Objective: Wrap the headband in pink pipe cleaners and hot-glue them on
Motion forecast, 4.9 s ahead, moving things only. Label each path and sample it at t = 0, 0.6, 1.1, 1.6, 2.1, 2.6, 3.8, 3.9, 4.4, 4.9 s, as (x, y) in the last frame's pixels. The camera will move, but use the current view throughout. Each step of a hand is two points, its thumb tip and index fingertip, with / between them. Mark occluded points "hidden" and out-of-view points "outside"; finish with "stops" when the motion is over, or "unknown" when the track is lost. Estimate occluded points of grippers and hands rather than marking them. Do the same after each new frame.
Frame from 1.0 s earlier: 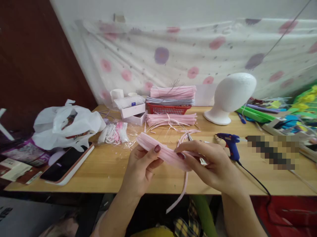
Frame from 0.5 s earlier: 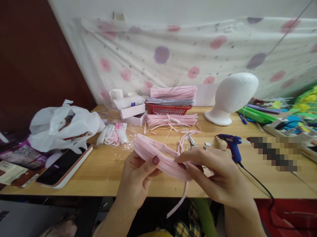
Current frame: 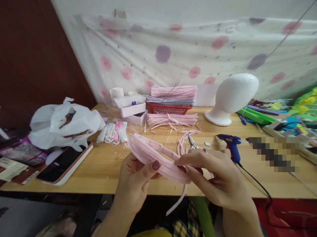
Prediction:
pink pipe-cleaner-wrapped headband: (159, 159) (154, 149) (159, 152) (158, 152) (157, 152) (157, 149) stops
left hand: (160, 160)/(155, 153) (147, 154)/(142, 150) (145, 157)/(138, 152) (149, 159)/(143, 157) (150, 160)/(143, 158) (149, 160)/(143, 160) (149, 160)/(144, 161) (148, 162)/(145, 162) (149, 165)/(147, 164) (151, 167)/(148, 166)
right hand: (186, 164)/(179, 167) (187, 159)/(184, 147) (192, 155)/(181, 154) (187, 163)/(180, 163) (238, 167)/(240, 166) (193, 172)/(188, 168) (174, 172)/(169, 163) (171, 168)/(165, 162) (172, 164)/(162, 165) (175, 166)/(162, 165)

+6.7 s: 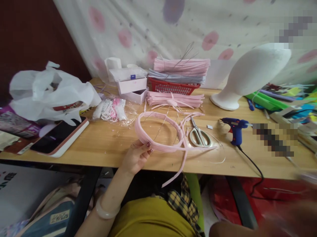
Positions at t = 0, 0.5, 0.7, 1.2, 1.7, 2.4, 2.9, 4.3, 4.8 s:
blue hot glue gun: (236, 128) (236, 128) (236, 128) (246, 126) (216, 139) (207, 134) (208, 135) (221, 136) (247, 127)
left hand: (152, 144)/(146, 142) (149, 144)/(146, 142) (150, 144)/(146, 142) (150, 143)/(147, 142) (150, 140)/(146, 140) (149, 140)/(145, 144) (149, 139)/(141, 147) (150, 139)/(143, 143) (149, 141)/(144, 140)

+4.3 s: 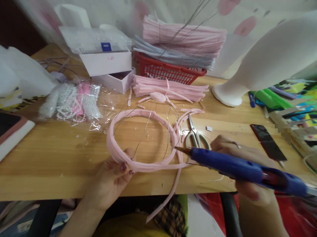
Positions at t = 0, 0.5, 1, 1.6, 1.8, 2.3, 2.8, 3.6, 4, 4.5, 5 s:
pink pipe-cleaner-wrapped headband: (142, 140) (141, 140) (142, 141) (142, 142) (143, 143) (144, 143) (150, 140) (157, 154) (154, 151) (140, 146) (139, 145)
blue hot glue gun: (243, 169) (255, 134) (245, 137) stops
left hand: (128, 165)/(120, 164) (128, 163)/(123, 154) (127, 165)/(120, 159) (125, 162)/(123, 157) (126, 162)/(125, 155) (123, 163)/(124, 153) (128, 143)/(122, 138) (132, 150)/(129, 151) (154, 184)/(152, 166) (154, 174)/(151, 167) (157, 176)/(159, 170)
right hand: (248, 196)/(217, 171) (241, 124)/(236, 133) (244, 186)/(251, 166) (183, 160)/(187, 172) (186, 156)/(188, 166) (178, 150)/(175, 145) (181, 145)/(180, 154) (181, 178)/(177, 175) (173, 174)/(168, 174) (176, 183)/(178, 164) (156, 170)/(145, 166)

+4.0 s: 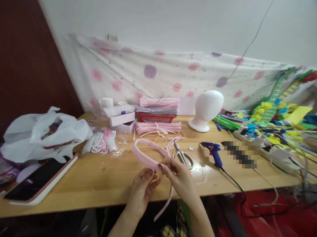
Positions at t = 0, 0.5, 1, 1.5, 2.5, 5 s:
pink pipe-cleaner-wrapped headband: (151, 155) (144, 155) (143, 154) (144, 155) (145, 154) (149, 155)
right hand: (161, 165)/(160, 169) (163, 168)/(164, 161) (153, 164)/(147, 165) (161, 158)/(160, 161) (209, 152)/(198, 171) unknown

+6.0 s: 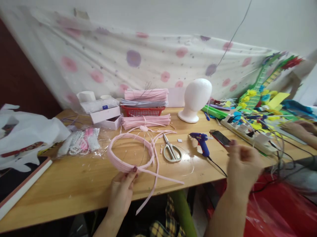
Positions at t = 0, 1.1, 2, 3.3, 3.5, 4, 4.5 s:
blue hot glue gun: (201, 140) (185, 152) (158, 173) (158, 172) (159, 172) (175, 159) (204, 143)
left hand: (136, 169)/(133, 167) (133, 165)/(130, 166) stops
right hand: (227, 143)/(229, 143) (175, 154)/(175, 161) (148, 176)/(161, 180) (149, 174)/(163, 179) (150, 174)/(163, 179) (167, 158)/(169, 162) (198, 144)/(199, 145)

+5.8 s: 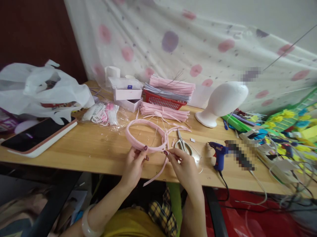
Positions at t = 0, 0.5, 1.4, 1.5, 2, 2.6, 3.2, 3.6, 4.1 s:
pink pipe-cleaner-wrapped headband: (146, 136) (146, 136) (145, 134) (146, 136) (150, 137) (154, 136) (154, 140) (154, 140) (151, 142)
left hand: (149, 147)/(144, 149) (148, 147)/(144, 150) (144, 143)/(140, 152) (144, 144)/(140, 152) (144, 145)/(141, 153) (149, 145)/(149, 149) (150, 139)/(152, 138) (152, 143)/(148, 148) (145, 143)/(144, 143)
right hand: (167, 152)/(165, 157) (165, 147)/(165, 149) (163, 145)/(159, 147) (163, 145)/(159, 147) (164, 145)/(162, 151) (170, 142)/(168, 150) (176, 143)/(175, 152) (177, 143)/(176, 153) (171, 144)/(169, 153)

